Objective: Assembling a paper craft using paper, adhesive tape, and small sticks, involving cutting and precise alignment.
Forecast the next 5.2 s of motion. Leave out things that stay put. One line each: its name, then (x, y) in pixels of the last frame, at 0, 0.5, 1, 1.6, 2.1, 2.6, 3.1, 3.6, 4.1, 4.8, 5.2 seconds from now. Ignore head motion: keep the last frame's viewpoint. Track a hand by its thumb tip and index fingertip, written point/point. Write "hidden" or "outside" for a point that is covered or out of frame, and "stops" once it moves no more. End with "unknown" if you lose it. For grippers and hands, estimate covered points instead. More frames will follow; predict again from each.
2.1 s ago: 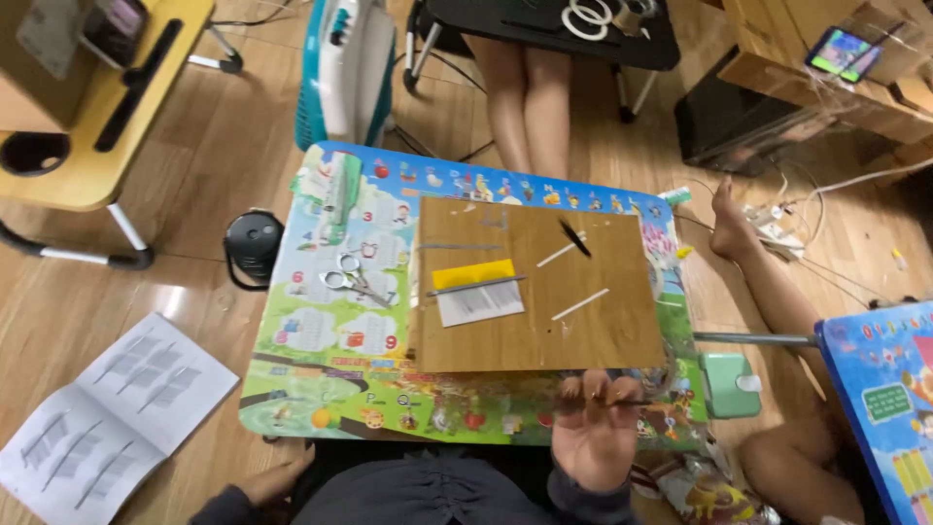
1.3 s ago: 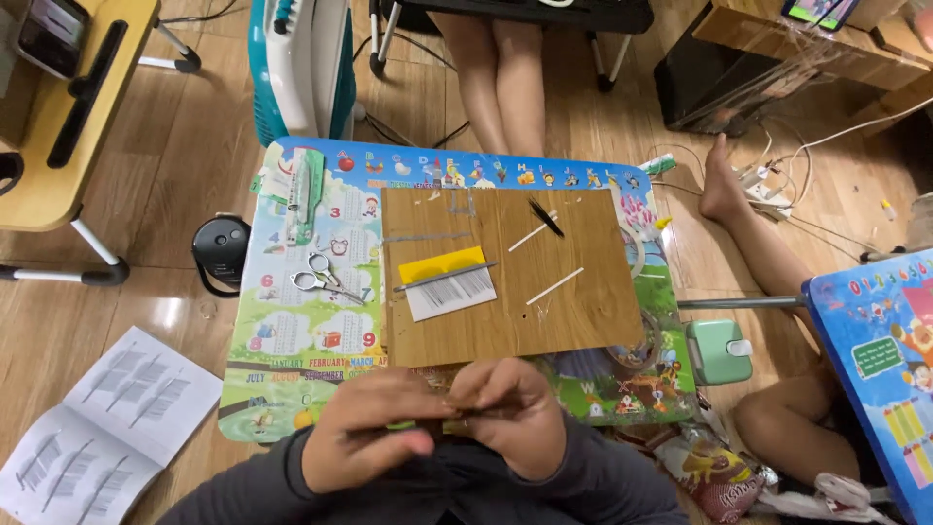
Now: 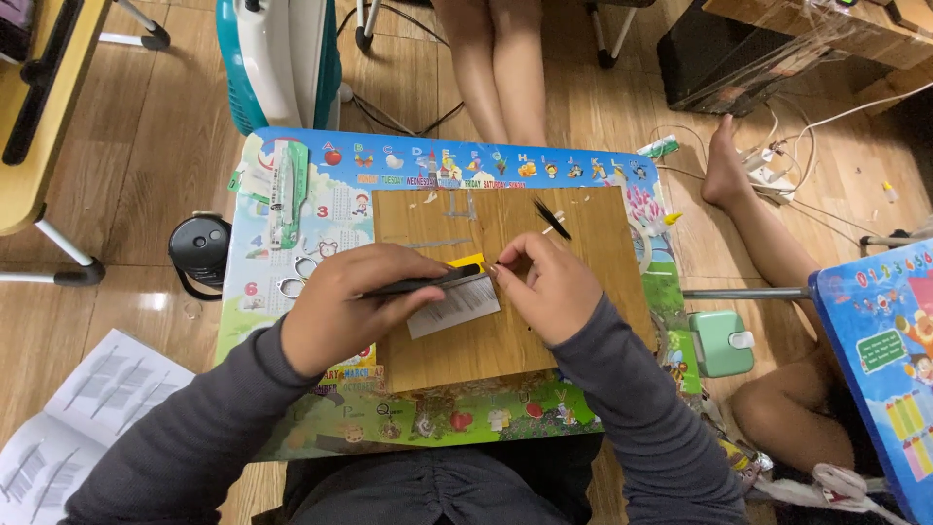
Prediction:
black tweezers: (418, 283) (432, 284) (426, 291) (390, 300) (432, 292) (434, 294) (422, 300) (404, 310) (384, 319) (358, 328) (344, 333)
left hand: (441, 293)/(449, 273) (456, 284)/(464, 277) (449, 295)/(454, 289) (415, 303)/(420, 297) (462, 294)/(467, 287) (460, 298)/(462, 289) (448, 303)/(453, 296) (430, 315)/(435, 306) (411, 318)/(413, 312) (385, 326)/(386, 320) (369, 332)/(373, 326)
right hand: (502, 273)/(507, 266) (509, 275)/(519, 251) stops

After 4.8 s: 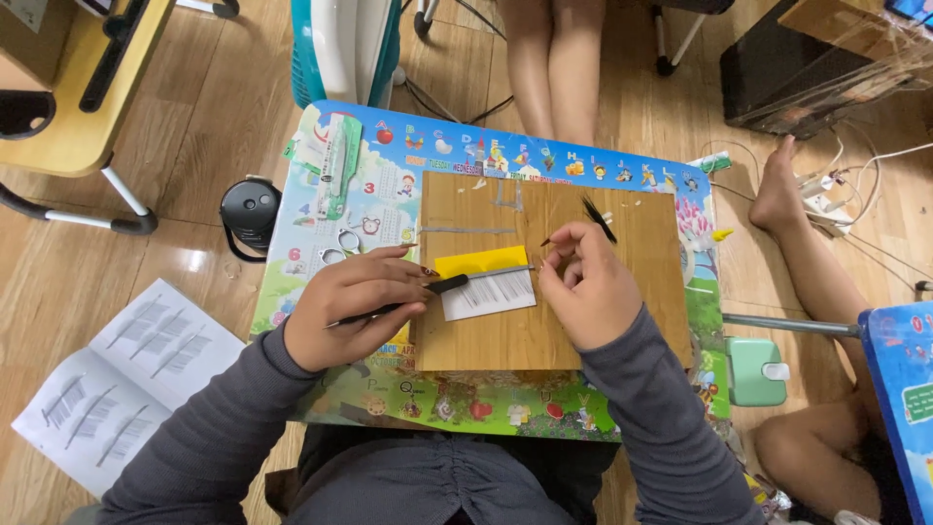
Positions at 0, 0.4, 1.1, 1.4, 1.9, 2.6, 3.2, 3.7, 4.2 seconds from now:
black tweezers: (399, 302) (386, 306) (360, 301) (453, 264) (464, 264) (457, 267) (457, 266) (457, 264) (464, 255)
left hand: (425, 304)/(428, 298) (409, 308)/(414, 303) (385, 303)/(388, 298) (474, 268)/(479, 258) (485, 269)/(494, 262) (480, 268)/(488, 265) (479, 268)/(488, 264) (479, 267)/(487, 262) (476, 261)/(483, 259)
right hand: (551, 271)/(556, 247) (551, 270)/(557, 246) (552, 271)/(559, 245) (552, 273)/(556, 246) (548, 270)/(549, 248) (534, 268)/(540, 248) (540, 264)/(553, 245) (549, 263)/(560, 251) (519, 333)/(525, 319)

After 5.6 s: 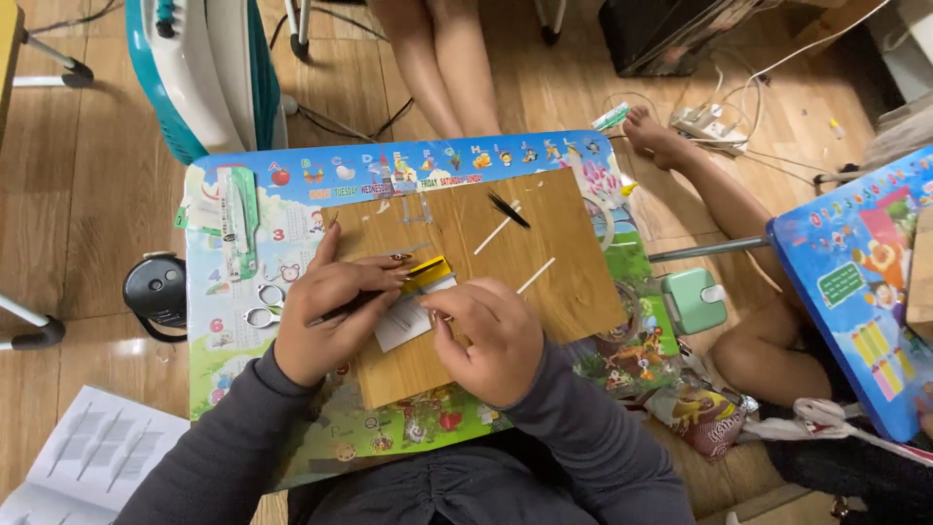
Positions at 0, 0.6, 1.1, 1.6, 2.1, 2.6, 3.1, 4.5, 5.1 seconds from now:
black tweezers: (376, 292) (377, 291) (374, 289) (361, 279) (306, 407) (327, 397) stops
thin tape strip with black lash fibers: (413, 303) (373, 345) (419, 372) (460, 396) (497, 417) outside outside (101, 470) (132, 474)
left hand: (394, 290)/(396, 290) (393, 296)/(392, 295) (391, 297)/(395, 293) (374, 293)/(376, 273) (326, 381)/(299, 408) (393, 523)/(394, 426) outside (54, 513)/(67, 514) (80, 520)/(94, 524)
right hand: (441, 312)/(423, 303) (340, 419)/(317, 414) (268, 519)/outside (467, 509)/(464, 503) (542, 421)/(564, 408) outside outside (126, 428)/(118, 416) (164, 434)/(157, 421)

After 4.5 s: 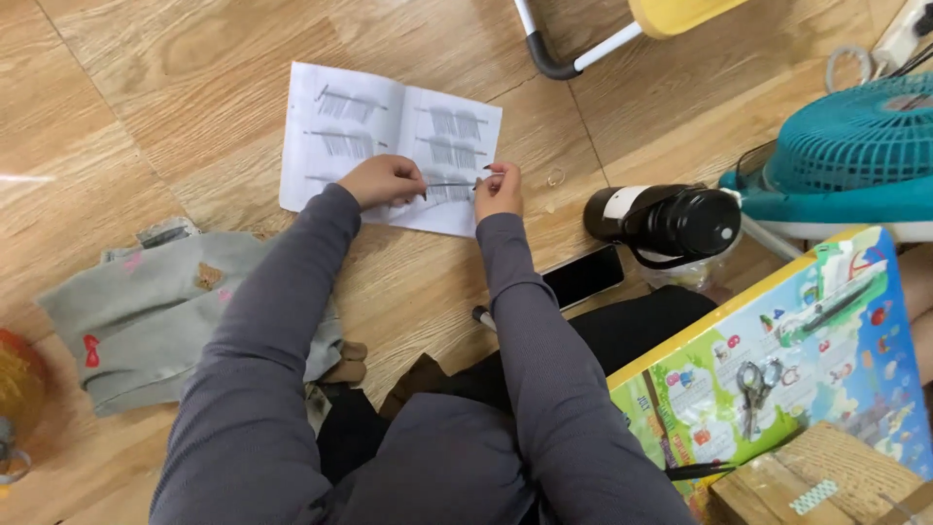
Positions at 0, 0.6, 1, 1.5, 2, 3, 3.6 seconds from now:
thin tape strip with black lash fibers: (450, 187) (445, 207) stops
left hand: (426, 187)/(422, 192) (418, 204)/(409, 210) (413, 201)/(408, 202) (410, 199)/(406, 201) (405, 197)/(403, 206) (400, 195)/(397, 205) (394, 194)/(392, 203)
right hand: (483, 181)/(493, 170) (478, 209)/(489, 199) (475, 208)/(486, 201) (476, 208)/(487, 200) (487, 211)/(501, 205) (469, 209)/(497, 197) (487, 211)/(509, 202)

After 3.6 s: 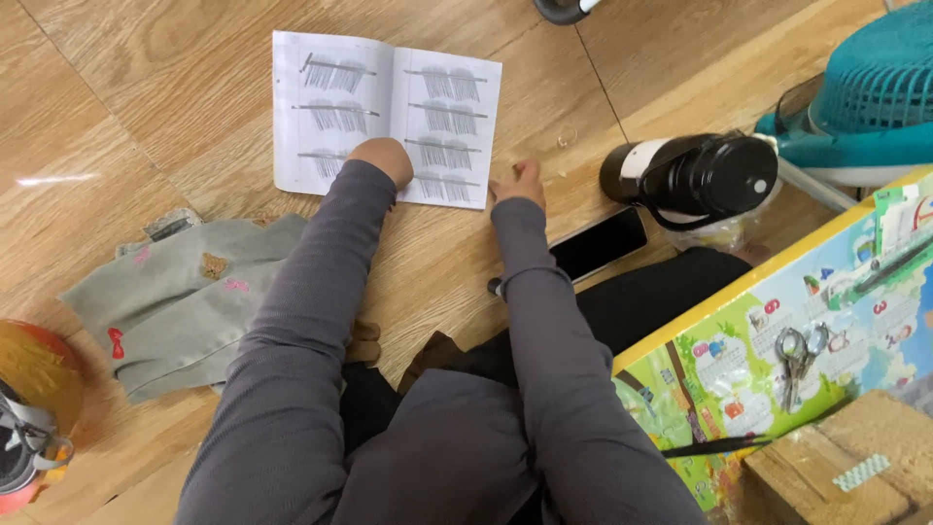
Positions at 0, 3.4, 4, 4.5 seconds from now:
open white notebook: (388, 120) (573, 282) (588, 338) (588, 338)
left hand: (392, 168)/(392, 178) (485, 207)/(478, 166) (499, 321)/(490, 306) (574, 459)/(527, 425)
right hand: (492, 179)/(515, 167) outside outside outside

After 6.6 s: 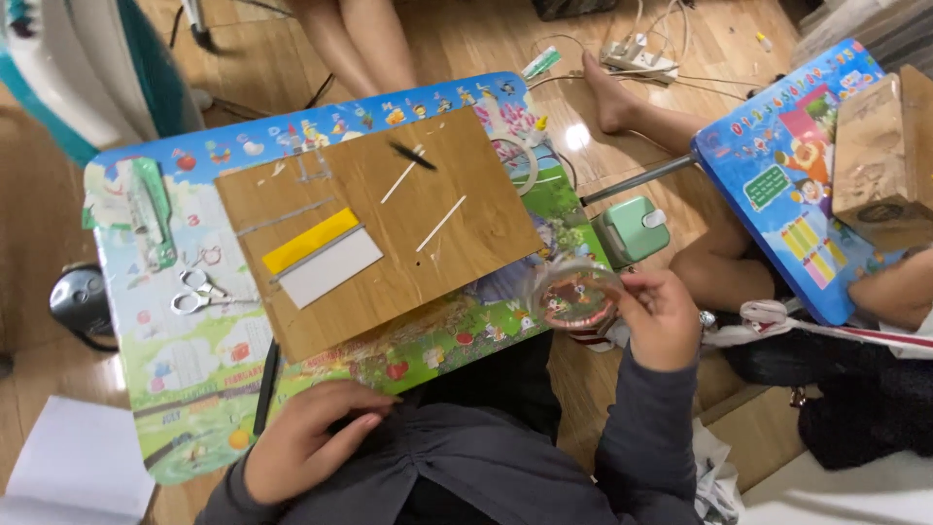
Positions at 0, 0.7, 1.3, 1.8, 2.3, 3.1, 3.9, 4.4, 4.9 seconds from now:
thin tape roll in clear wrap: (574, 296) (497, 348) (495, 337) (521, 345) (574, 229) (477, 147) (476, 145) (471, 147) (467, 149)
left hand: (375, 418)/(391, 409) (457, 356)/(437, 336) (418, 343)/(430, 330) (408, 374)/(411, 375) (360, 361)/(346, 376) (294, 273)/(219, 182) (298, 266)/(207, 180) (274, 256)/(189, 202) (305, 259)/(192, 186)
right hand: (611, 287)/(624, 282) (530, 339)/(529, 330) (530, 332)/(528, 309) (523, 341)/(506, 337) (593, 216)/(575, 216) (504, 150)/(505, 154) stops

